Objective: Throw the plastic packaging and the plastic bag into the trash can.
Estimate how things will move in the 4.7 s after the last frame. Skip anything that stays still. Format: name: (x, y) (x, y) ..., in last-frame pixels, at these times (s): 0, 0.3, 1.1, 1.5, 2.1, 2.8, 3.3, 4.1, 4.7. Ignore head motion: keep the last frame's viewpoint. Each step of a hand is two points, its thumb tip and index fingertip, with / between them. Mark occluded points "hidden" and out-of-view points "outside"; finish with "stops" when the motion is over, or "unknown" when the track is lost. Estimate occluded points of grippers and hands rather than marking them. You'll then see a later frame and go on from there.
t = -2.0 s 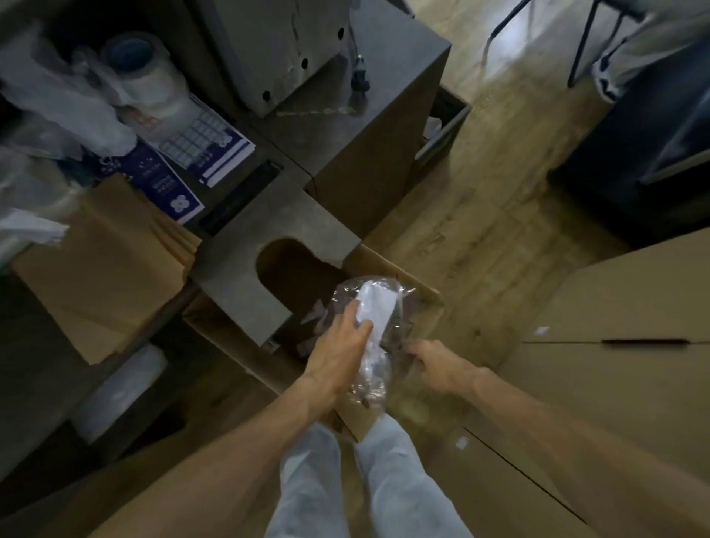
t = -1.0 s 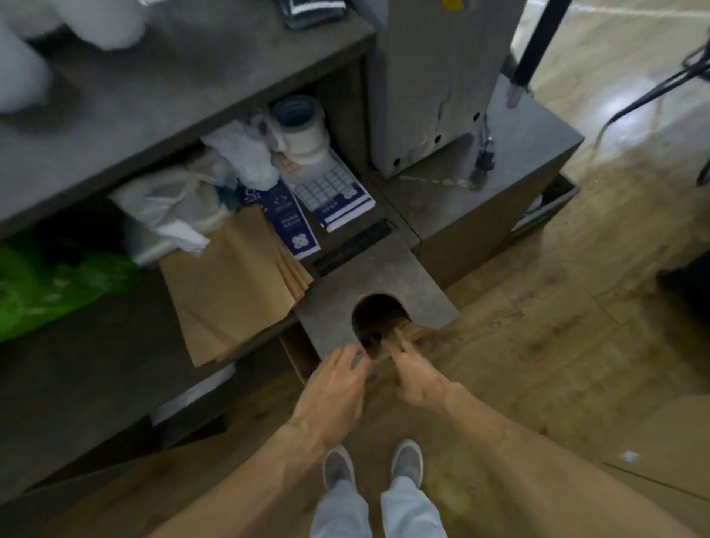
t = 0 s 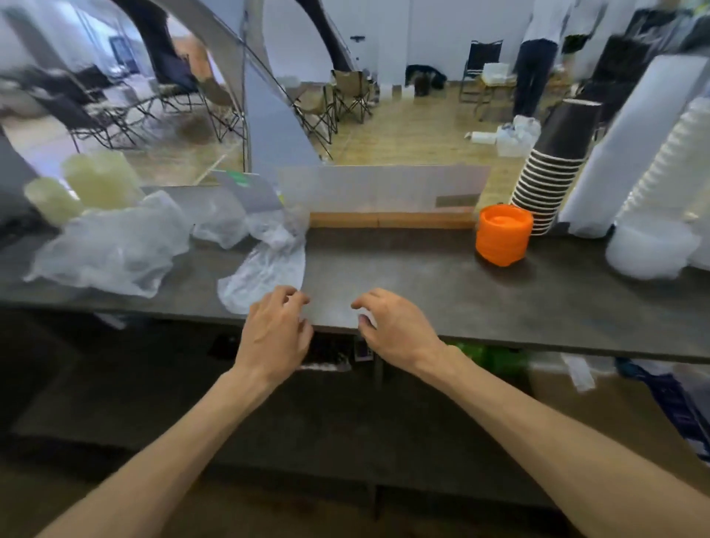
small translucent white plastic bag: (264, 266) (263, 258) (301, 254) (475, 307) outside outside outside hidden hidden
left hand: (304, 323)/(306, 303) (267, 296)/(271, 283) (296, 269)/(305, 267) (477, 341)/(485, 309) outside outside outside outside (706, 504)/(701, 485)
right hand: (360, 313)/(352, 303) (291, 269)/(280, 236) (309, 284)/(311, 263) (459, 343)/(464, 299) outside outside outside outside outside

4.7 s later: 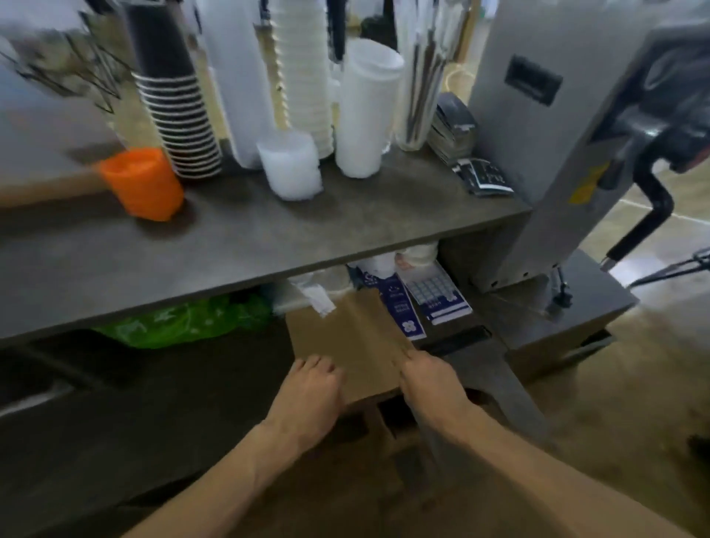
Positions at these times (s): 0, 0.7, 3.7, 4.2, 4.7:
open cardboard trash box: (402, 424) (402, 424) (402, 424) (439, 446) (478, 469)
large translucent white plastic bag: outside outside (437, 399) (483, 468) (526, 532)
left hand: (345, 387)/(350, 371) outside (439, 386)/(437, 378) unknown
right hand: (400, 377)/(395, 371) outside (499, 446)/(483, 430) unknown

